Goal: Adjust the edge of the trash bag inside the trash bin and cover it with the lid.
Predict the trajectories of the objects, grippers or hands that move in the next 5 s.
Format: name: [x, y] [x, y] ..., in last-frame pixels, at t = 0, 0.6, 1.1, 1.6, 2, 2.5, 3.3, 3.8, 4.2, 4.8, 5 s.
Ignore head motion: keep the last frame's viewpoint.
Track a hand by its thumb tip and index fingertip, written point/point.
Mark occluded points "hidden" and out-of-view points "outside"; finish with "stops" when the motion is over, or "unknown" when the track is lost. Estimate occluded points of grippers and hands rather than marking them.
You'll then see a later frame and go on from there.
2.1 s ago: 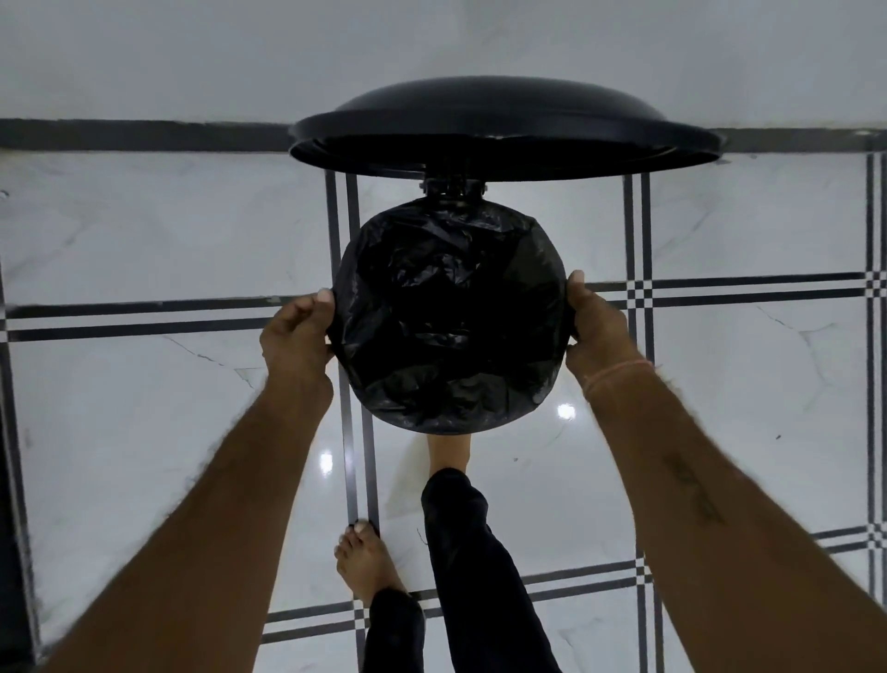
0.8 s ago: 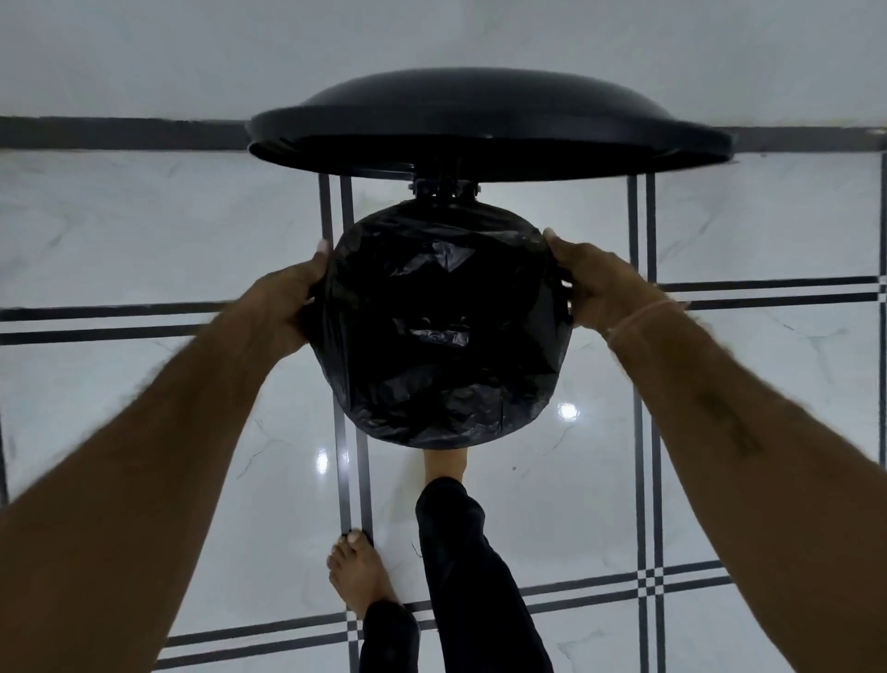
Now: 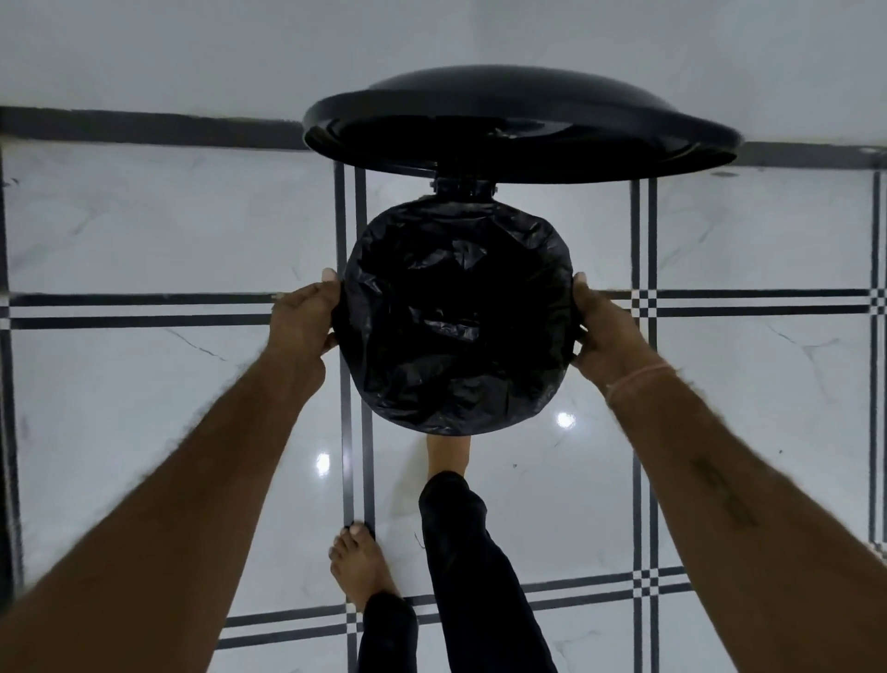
left hand: [339, 264]/[354, 284] [346, 268]/[350, 311] [344, 265]/[355, 307] [342, 265]/[351, 308] [341, 266]/[350, 308] [342, 264]/[354, 307] [340, 264]/[351, 311] [318, 255]/[338, 287] [390, 201]/[402, 212] [337, 273]/[366, 281] [344, 301]/[349, 302]
right hand: [571, 273]/[552, 289] [379, 302]/[382, 275] [395, 369]/[393, 361] [400, 326]/[405, 323] [401, 261]/[418, 247] [420, 333]/[421, 318] [457, 301]/[472, 290] [530, 294]/[551, 265] [526, 211]/[518, 229] [578, 273]/[546, 288] [574, 337]/[546, 347]

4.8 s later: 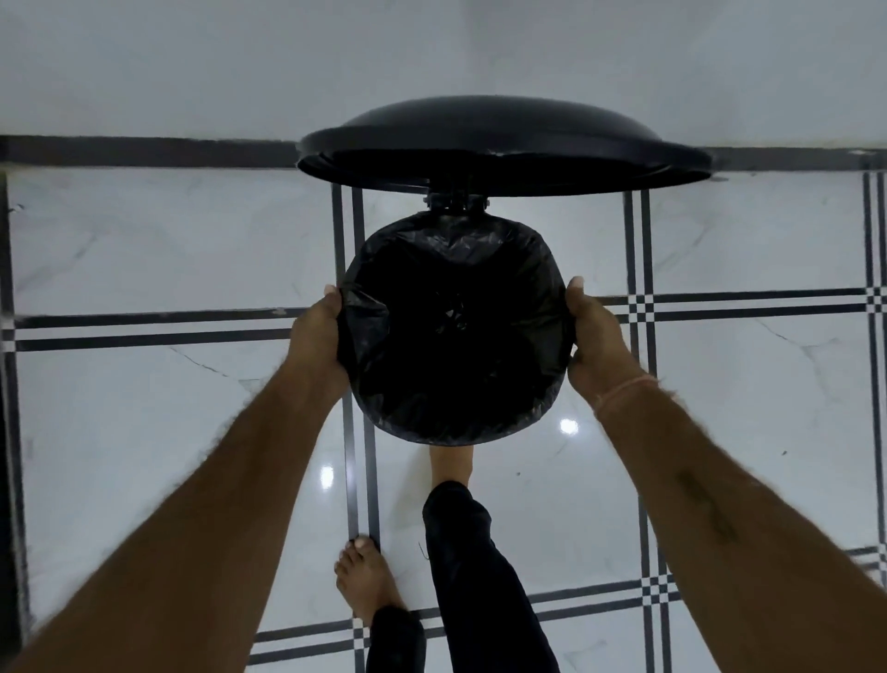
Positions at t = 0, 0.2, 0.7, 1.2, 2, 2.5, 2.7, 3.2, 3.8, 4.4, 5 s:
left hand: [335, 288]/[364, 294] [342, 315]/[347, 316] [339, 342]/[338, 342] [336, 342]/[363, 349] [382, 415]/[400, 410] [364, 388]/[375, 387] [356, 383]/[375, 377] [349, 354]/[376, 359] [343, 371]/[372, 368] [358, 399]/[385, 392] [360, 393]/[381, 392]
right hand: [572, 280]/[541, 296] [570, 344]/[544, 354] [566, 348]/[544, 358] [557, 347]/[533, 346] [529, 409]/[502, 408] [548, 354]/[524, 345] [562, 351]/[532, 350] [565, 342]/[530, 344] [565, 374]/[536, 370] [380, 423]/[372, 397] [472, 396]/[497, 384]

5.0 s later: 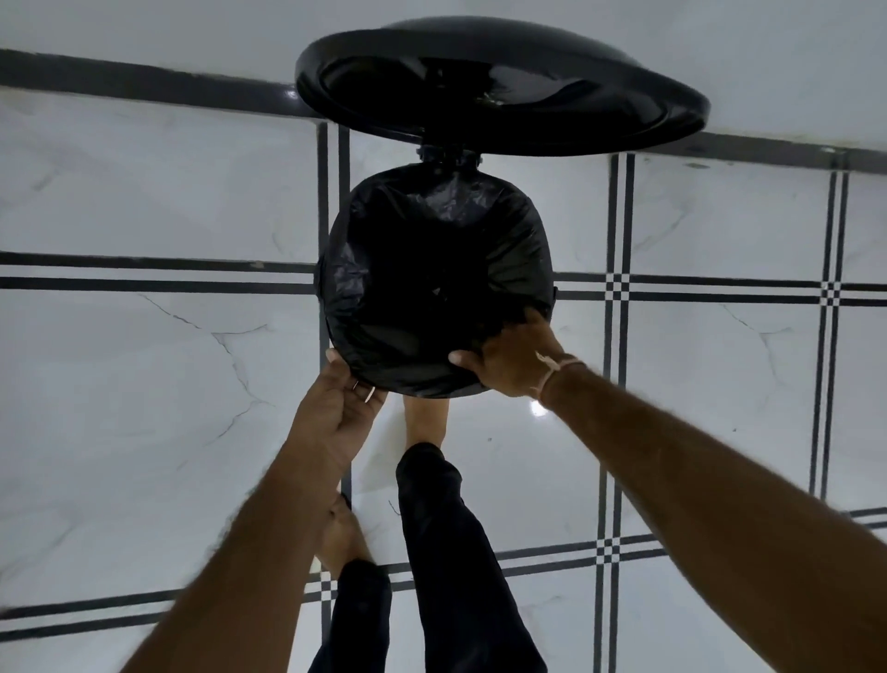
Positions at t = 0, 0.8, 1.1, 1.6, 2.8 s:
black trash bin lid: [500, 89] [500, 89] [500, 89] [500, 89] [443, 280]
left hand: [341, 345]/[363, 344] [338, 345]/[363, 342] [341, 347]/[366, 344] [294, 275]/[330, 294] [393, 325]/[316, 281]
right hand: [453, 353]/[477, 345] [536, 356]/[520, 359] [518, 360]/[493, 349] [604, 281]/[587, 281] [490, 314]/[547, 268]

